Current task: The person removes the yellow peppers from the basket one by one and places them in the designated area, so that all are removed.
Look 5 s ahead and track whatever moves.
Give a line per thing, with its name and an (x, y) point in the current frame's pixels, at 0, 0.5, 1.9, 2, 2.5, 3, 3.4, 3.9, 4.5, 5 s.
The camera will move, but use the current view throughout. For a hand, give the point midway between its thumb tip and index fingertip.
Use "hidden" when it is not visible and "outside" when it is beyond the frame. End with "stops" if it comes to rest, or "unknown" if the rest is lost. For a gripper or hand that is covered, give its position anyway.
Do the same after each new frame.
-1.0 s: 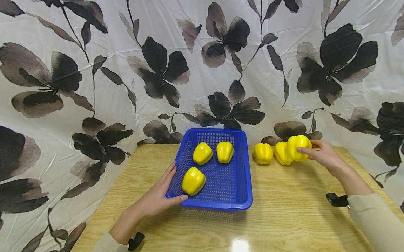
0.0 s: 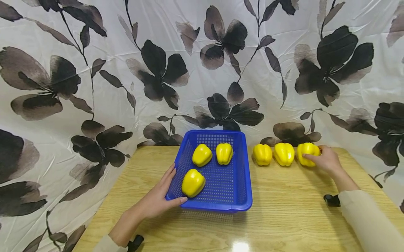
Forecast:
right hand: (305, 150) (301, 150) (303, 148) (301, 148) (285, 147) (264, 148) (239, 145) (214, 138) (213, 140) (217, 146)

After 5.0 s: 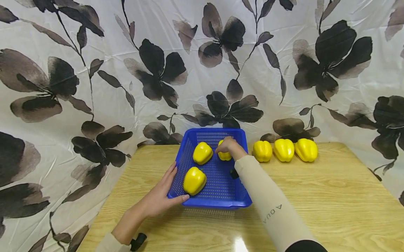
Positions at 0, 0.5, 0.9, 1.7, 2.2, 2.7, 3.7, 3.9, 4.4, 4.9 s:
yellow bell pepper: (225, 150) (224, 148) (218, 141) (213, 140) (222, 145) (236, 150) (262, 159) (265, 163) (268, 172) (268, 174)
right hand: (217, 144) (218, 142) (212, 137) (208, 136) (217, 141) (231, 145) (256, 154) (260, 157) (263, 167) (261, 171)

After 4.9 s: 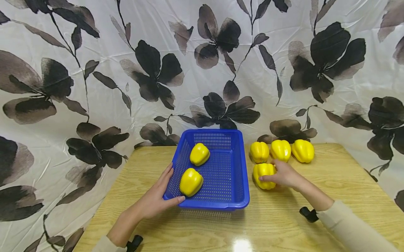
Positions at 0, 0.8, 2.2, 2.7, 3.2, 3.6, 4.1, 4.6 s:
yellow bell pepper: (264, 176) (262, 177) (255, 175) stops
right hand: (257, 173) (251, 172) (258, 170) (259, 165) (244, 154) (222, 146) (206, 138) (205, 138)

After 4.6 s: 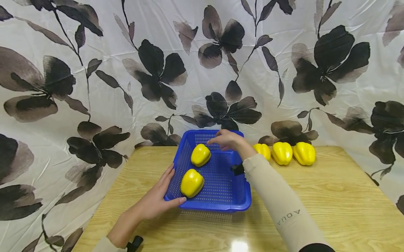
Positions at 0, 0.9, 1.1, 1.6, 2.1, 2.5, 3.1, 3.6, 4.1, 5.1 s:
yellow bell pepper: (201, 155) (201, 155) (198, 152) (195, 154) (194, 149) (195, 143) (202, 142) (213, 146) (224, 152) (250, 151)
right hand: (206, 139) (202, 146) (200, 147) (194, 150) (192, 146) (192, 141) (199, 140) (210, 144) (221, 147) (246, 148)

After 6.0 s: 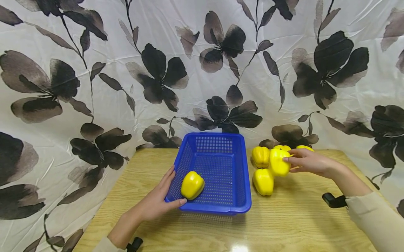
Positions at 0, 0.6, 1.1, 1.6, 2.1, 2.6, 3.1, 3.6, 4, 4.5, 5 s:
yellow bell pepper: (280, 162) (288, 172) (290, 179) stops
right hand: (276, 157) (286, 166) (290, 173) (291, 173) (294, 165) (281, 156) (255, 160) (223, 160) (203, 160) (196, 176) (193, 185)

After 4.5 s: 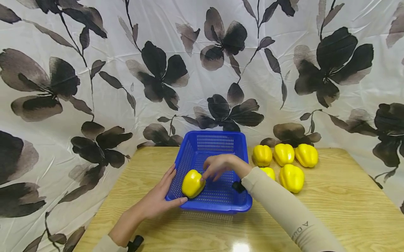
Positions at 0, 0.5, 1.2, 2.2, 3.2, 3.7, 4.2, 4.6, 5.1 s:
yellow bell pepper: (193, 183) (192, 183) (190, 179) (199, 157) (232, 152) (253, 156) (272, 158) (286, 158) (300, 159)
right hand: (196, 175) (193, 184) (186, 175) (196, 154) (229, 150) (251, 153) (270, 153) (283, 153) (297, 153)

